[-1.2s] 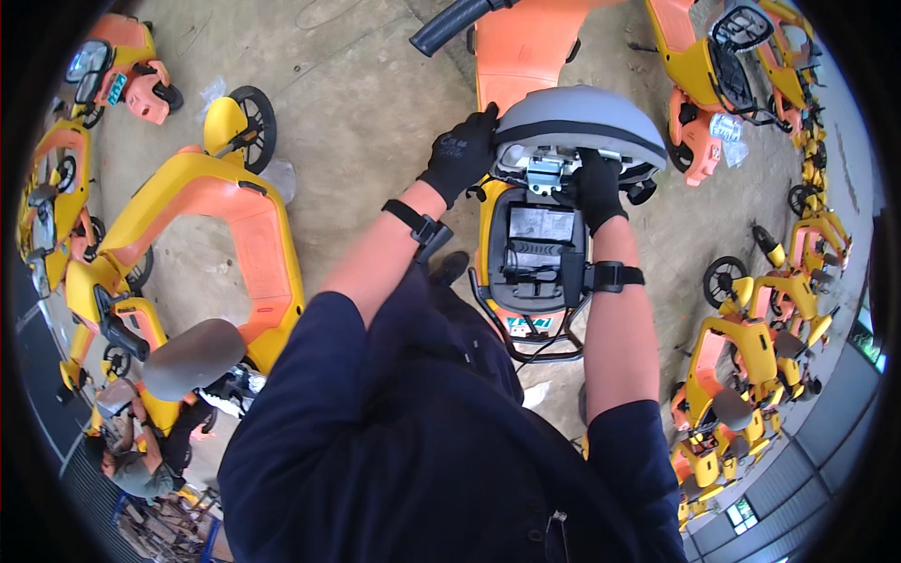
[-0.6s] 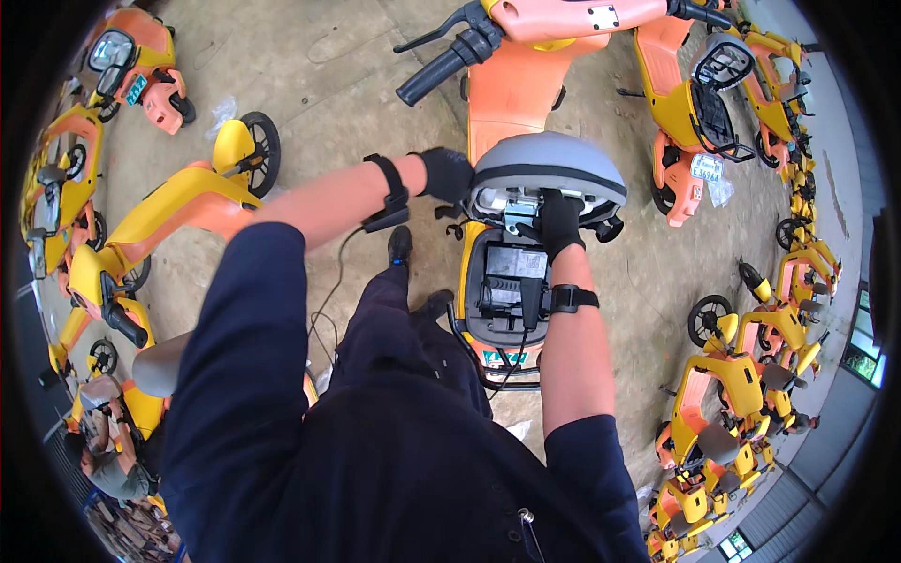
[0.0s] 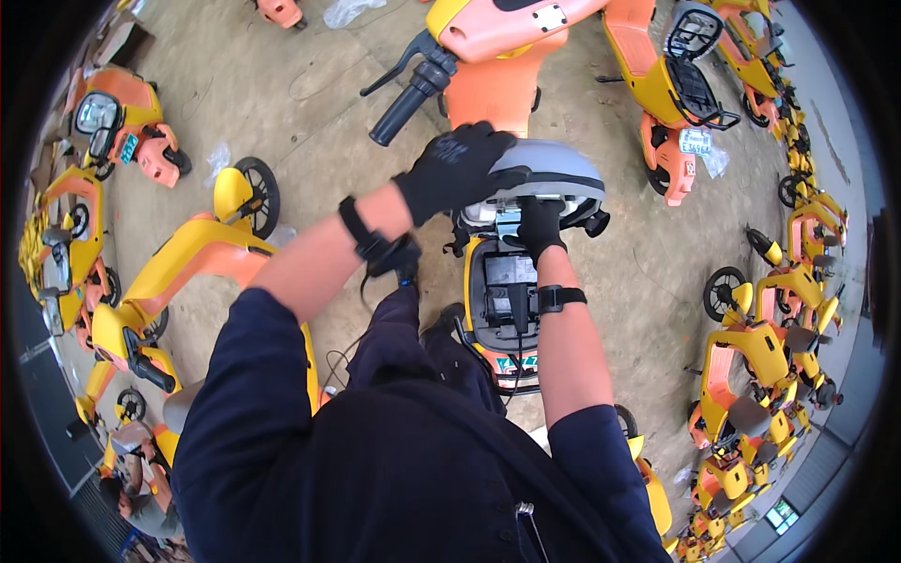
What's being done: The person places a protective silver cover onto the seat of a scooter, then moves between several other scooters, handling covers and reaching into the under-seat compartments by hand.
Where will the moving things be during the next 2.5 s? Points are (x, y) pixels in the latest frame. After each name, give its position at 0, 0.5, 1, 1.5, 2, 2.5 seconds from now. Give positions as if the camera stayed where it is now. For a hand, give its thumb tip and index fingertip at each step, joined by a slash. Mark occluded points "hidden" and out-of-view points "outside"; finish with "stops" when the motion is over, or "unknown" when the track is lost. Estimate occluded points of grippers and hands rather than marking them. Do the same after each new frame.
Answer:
gray scooter seat: (529, 186) (512, 184) (504, 185) (509, 189) (507, 191) (515, 195)
left hand: (501, 183)/(489, 158) (506, 176)/(513, 150) (523, 161)/(535, 146) (509, 138)/(496, 131) (498, 153)/(485, 139) (550, 186)/(550, 146)
right hand: (509, 210)/(509, 191) (490, 175)/(502, 177) (460, 173)/(487, 160) (480, 169)/(521, 181) (474, 175)/(510, 183) (478, 182)/(520, 188)

